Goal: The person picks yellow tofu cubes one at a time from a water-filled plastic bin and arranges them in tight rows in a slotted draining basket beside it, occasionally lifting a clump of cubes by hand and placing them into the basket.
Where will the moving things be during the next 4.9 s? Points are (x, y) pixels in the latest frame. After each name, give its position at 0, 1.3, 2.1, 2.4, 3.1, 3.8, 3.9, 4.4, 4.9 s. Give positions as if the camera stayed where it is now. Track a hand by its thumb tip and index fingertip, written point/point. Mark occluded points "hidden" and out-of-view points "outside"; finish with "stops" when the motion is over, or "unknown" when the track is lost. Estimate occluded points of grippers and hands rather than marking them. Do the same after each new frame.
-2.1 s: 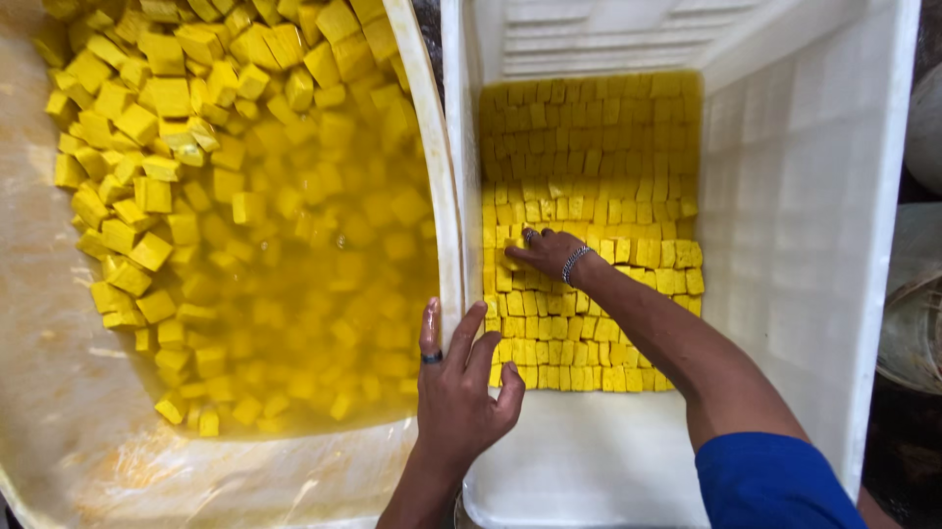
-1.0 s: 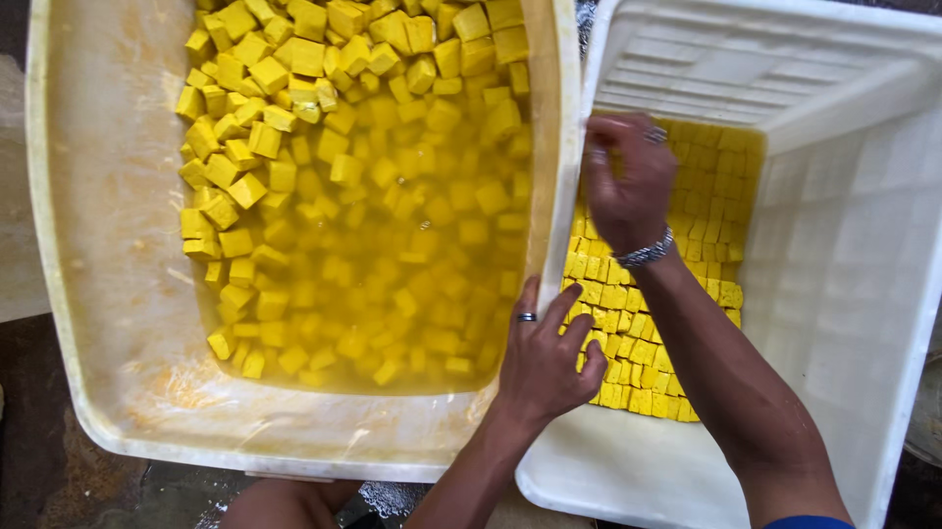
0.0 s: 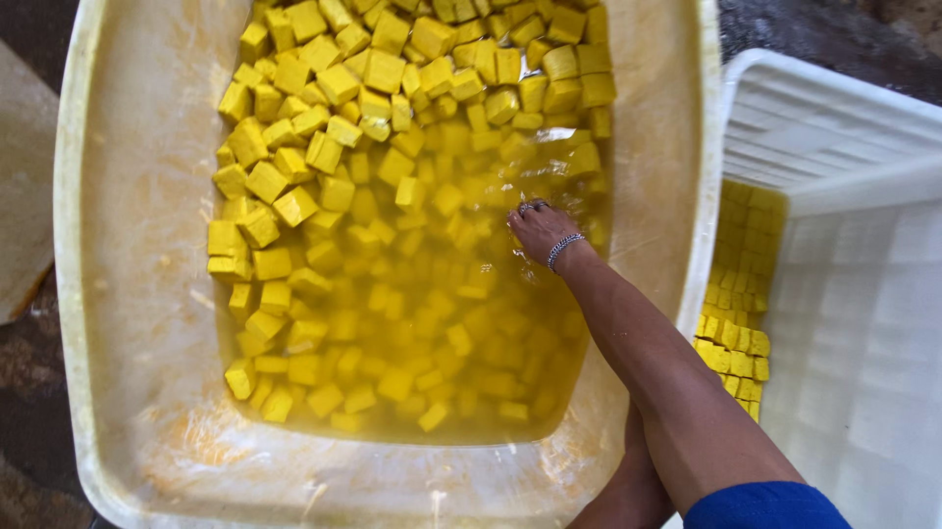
yellow tofu cube: hidden (614, 458) (609, 468) (597, 313) hidden hidden hidden hidden hidden
left hand: (635, 363)/(703, 355) (657, 390)/(648, 393) (646, 388)/(637, 352) (644, 390)/(639, 356) (658, 388)/(649, 353) (684, 374)/(671, 333) (663, 363)/(651, 323) (325, 289)/(323, 280) (321, 287)/(309, 269)
right hand: (522, 235)/(511, 217) (604, 448)/(599, 446) (607, 473)/(586, 437) (585, 329)/(597, 302) (560, 305)/(559, 282) (687, 217)/(687, 207) (645, 216)/(643, 204) (525, 272)/(527, 264) (491, 235)/(499, 215)

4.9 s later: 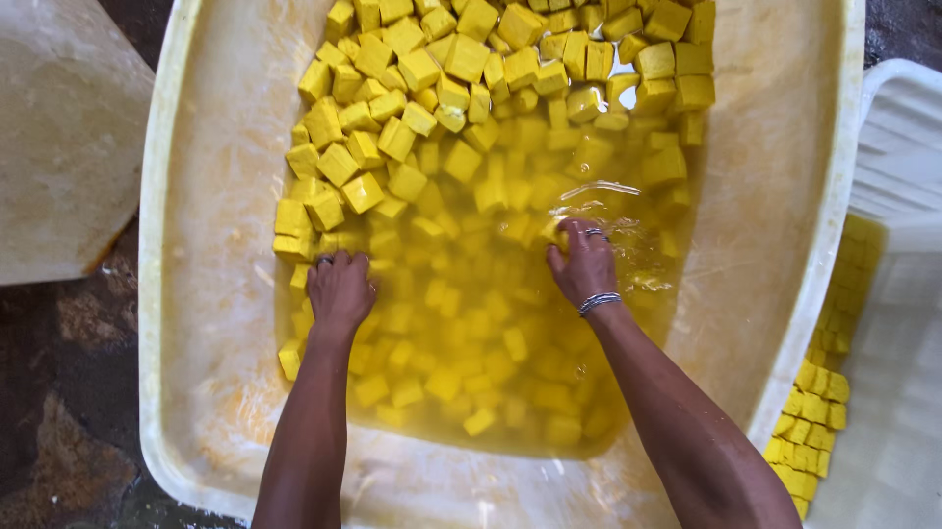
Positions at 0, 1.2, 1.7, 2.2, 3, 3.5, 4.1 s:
clump of yellow tofu cubes: (556, 234) (460, 204) (476, 209) (572, 180) (535, 235) (525, 224) outside
clump of yellow tofu cubes: hidden hidden (419, 259) (438, 265) (441, 278) (477, 266) (931, 326)
left hand: (372, 282)/(362, 262) (402, 277)/(392, 251) (409, 280)/(412, 247) (427, 286)/(432, 247) (451, 280)/(453, 275) (468, 259)/(483, 252) (896, 347)/outside
right hand: (551, 245)/(561, 224) (469, 228)/(458, 195) (477, 232)/(474, 192) (563, 201)/(578, 162) (515, 254)/(548, 218) (503, 244)/(542, 201) outside

